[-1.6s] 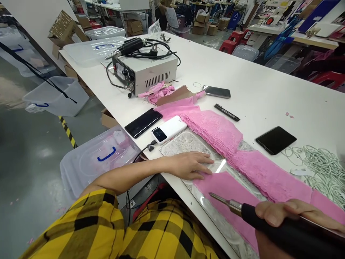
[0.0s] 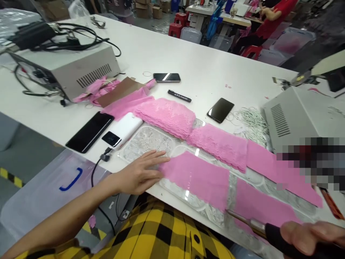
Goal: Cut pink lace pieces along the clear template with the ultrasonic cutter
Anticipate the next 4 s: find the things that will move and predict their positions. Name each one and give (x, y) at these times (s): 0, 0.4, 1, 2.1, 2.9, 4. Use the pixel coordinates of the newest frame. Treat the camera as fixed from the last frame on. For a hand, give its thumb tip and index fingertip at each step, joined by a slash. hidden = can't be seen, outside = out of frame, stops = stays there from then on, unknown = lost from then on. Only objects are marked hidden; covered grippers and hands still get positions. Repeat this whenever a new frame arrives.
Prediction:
black ultrasonic cutter with metal tip: hidden hidden hidden (212, 172) (252, 157) (328, 172)
left hand: (157, 177)/(164, 178) (152, 168)/(167, 171) (151, 167)/(167, 170) (151, 167)/(165, 168) (181, 174)/(188, 169) (180, 173)/(190, 169)

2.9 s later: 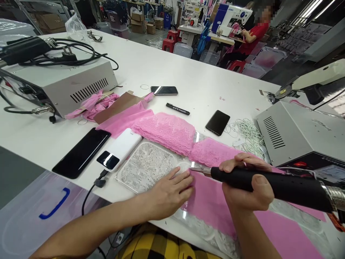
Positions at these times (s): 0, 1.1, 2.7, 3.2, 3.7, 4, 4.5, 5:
black ultrasonic cutter with metal tip: (267, 184) outside (297, 202) (262, 183) (256, 179) (251, 181) (218, 188) (213, 188)
left hand: (187, 196)/(194, 189) (186, 196)/(196, 189) (186, 212)/(191, 198) (161, 209)/(169, 196) (162, 210)/(170, 198) (162, 215)/(169, 201) (158, 221)/(165, 206) (159, 223)/(165, 206)
right hand: (252, 177)/(243, 164) (313, 187)/(300, 172) (313, 200)/(313, 182) (247, 174)/(245, 164) (239, 170)/(239, 165) (244, 176)/(243, 166) (209, 183)/(206, 171) (202, 182)/(203, 175)

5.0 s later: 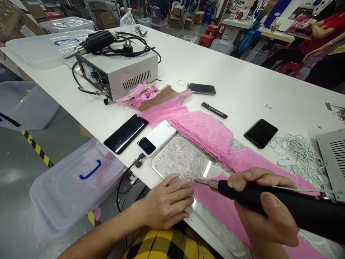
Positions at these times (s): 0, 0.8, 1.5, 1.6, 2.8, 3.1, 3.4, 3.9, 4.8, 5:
black ultrasonic cutter with metal tip: (278, 202) (283, 210) (309, 216) (306, 215) (326, 215) outside outside (326, 218) outside outside
left hand: (189, 215)/(195, 201) (188, 214)/(195, 201) (195, 209)/(202, 194) (194, 208)/(202, 194) (192, 206)/(201, 193) (190, 201)/(203, 192) (191, 202)/(202, 193) (192, 204)/(200, 193) (189, 197)/(203, 191) (188, 197)/(203, 191)
right hand: (260, 190)/(261, 184) (265, 196)/(264, 188) (289, 204)/(286, 190) (286, 201)/(285, 189) (298, 200)/(299, 191) (332, 206)/(336, 198) outside/(344, 206) (297, 199)/(300, 189) outside outside

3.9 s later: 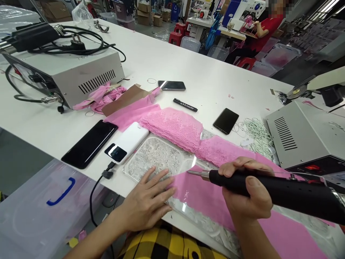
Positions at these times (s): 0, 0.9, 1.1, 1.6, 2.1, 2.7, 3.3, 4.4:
black ultrasonic cutter with metal tip: (264, 189) (312, 205) (311, 204) (342, 215) outside outside outside outside
left hand: (169, 204)/(176, 190) (166, 198)/(178, 188) (166, 198)/(178, 188) (165, 196)/(180, 188) (164, 195)/(180, 187) (163, 194)/(181, 190) (237, 258)/(244, 241) outside/(243, 241)
right hand: (246, 177)/(247, 168) (292, 192)/(290, 182) (291, 191)/(291, 181) (312, 198)/(310, 188) (316, 204)/(316, 194) outside outside outside

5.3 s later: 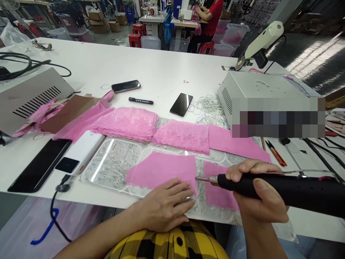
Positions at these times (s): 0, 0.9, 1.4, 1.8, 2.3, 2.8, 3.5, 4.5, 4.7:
black ultrasonic cutter with metal tip: (275, 189) (287, 170) (284, 170) outside outside outside outside outside (328, 175)
left hand: (190, 220)/(195, 202) (224, 210)/(221, 188) (223, 210)/(221, 188) (222, 208)/(223, 186) (227, 204)/(231, 183) (226, 203)/(230, 184) (229, 206)/(230, 185) (232, 209)/(230, 185) (231, 209)/(230, 185)
right hand: (254, 181)/(253, 174) (271, 164)/(267, 155) (268, 164)/(266, 155) (336, 174)/(332, 162) outside outside outside (344, 183)/outside (321, 171)/(324, 163)

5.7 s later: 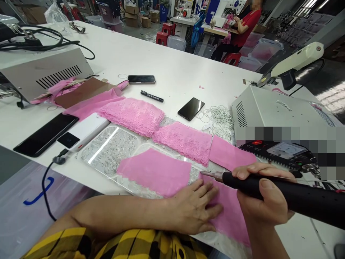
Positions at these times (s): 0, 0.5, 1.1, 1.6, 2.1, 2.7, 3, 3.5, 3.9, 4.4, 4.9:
black ultrasonic cutter with metal tip: (278, 193) (284, 206) (279, 208) (284, 214) (281, 218) (341, 232) (328, 223) (336, 225) outside outside outside
left hand: (217, 232)/(222, 205) outside/(219, 236) outside/(214, 234) outside/(212, 236) outside/(212, 237) (207, 203)/(209, 187) (207, 204)/(208, 186) (206, 202)/(208, 185) (205, 202)/(208, 186) (205, 202)/(208, 186) (204, 199)/(209, 185)
right hand: (258, 181)/(262, 176) (273, 197)/(271, 187) (268, 200)/(266, 189) (274, 207)/(267, 193) (269, 210)/(263, 200) (310, 212)/(314, 201) (297, 205)/(302, 196) (306, 205)/(309, 198) outside (333, 222)/(336, 214) outside

